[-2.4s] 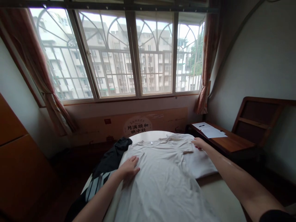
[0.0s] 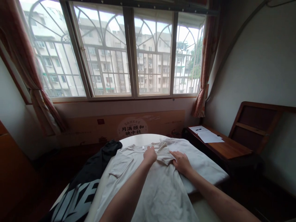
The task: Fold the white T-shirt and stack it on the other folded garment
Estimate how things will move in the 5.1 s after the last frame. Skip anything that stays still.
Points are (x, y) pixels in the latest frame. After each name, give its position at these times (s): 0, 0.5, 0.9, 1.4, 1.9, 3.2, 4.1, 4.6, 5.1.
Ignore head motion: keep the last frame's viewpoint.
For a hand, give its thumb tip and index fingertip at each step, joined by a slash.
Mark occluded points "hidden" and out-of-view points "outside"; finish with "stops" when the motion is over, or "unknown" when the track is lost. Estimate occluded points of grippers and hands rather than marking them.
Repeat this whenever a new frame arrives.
white T-shirt: (150, 185) (158, 183) (157, 181) (155, 180) (149, 186) (147, 192) outside outside outside
left hand: (159, 150)/(157, 148) (167, 142)/(165, 141) (166, 139)/(164, 139) (166, 139)/(165, 140) (168, 163)/(167, 163) (142, 220)/(145, 215) outside outside outside
right hand: (175, 160)/(170, 152) (175, 160)/(170, 154) (175, 160)/(169, 155) (175, 159)/(170, 157) (175, 160)/(171, 159) (172, 161)/(168, 150) outside outside outside

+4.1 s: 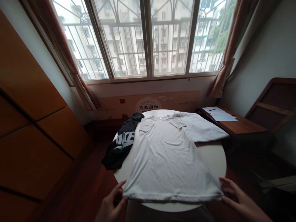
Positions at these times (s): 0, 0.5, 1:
left hand: (127, 194)/(127, 181) (126, 194)/(127, 186) (129, 182)/(129, 191)

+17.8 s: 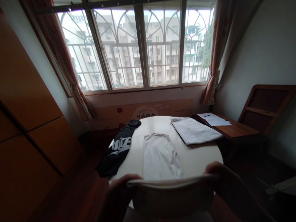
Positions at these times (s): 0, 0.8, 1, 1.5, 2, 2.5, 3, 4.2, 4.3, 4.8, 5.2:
white T-shirt: (163, 168) (160, 154) (159, 153) (159, 153) (159, 153) (159, 153) (159, 153) (159, 153) (159, 153) (162, 154) (161, 151)
left hand: (135, 183)/(136, 182) (148, 132)/(147, 134) (147, 134)/(147, 132) (143, 169)/(143, 161) (143, 168)/(145, 166) (159, 169)/(165, 169) (162, 178)/(168, 166) (170, 186)/(172, 172) (167, 183)/(170, 173) (142, 178)/(150, 175) (147, 171)/(149, 171)
right hand: (206, 180)/(205, 181) (163, 130)/(164, 131) (166, 130)/(165, 126) (175, 162)/(172, 153) (180, 165)/(175, 161) (161, 152)/(153, 148) (161, 149)/(162, 141) (152, 140)/(149, 134) (155, 137)/(152, 130) (184, 176)/(174, 168) (181, 169)/(177, 168)

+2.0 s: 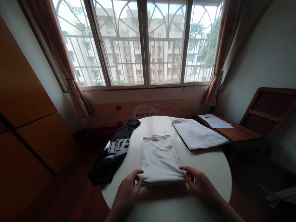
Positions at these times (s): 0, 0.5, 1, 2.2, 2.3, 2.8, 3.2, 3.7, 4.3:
left hand: (142, 178)/(144, 174) (160, 180)/(166, 180) (163, 189)/(170, 175) (172, 201)/(175, 183) (170, 197)/(172, 184) (140, 190)/(149, 186) (146, 182)/(149, 182) (149, 184)/(149, 167) (148, 168)/(149, 170)
right hand: (183, 175)/(178, 170) (163, 159)/(153, 154) (161, 153)/(163, 145) (152, 143)/(149, 137) (156, 140)/(153, 133) (188, 188)/(176, 178) (185, 180)/(180, 178) (185, 184)/(181, 166) (192, 174)/(184, 172)

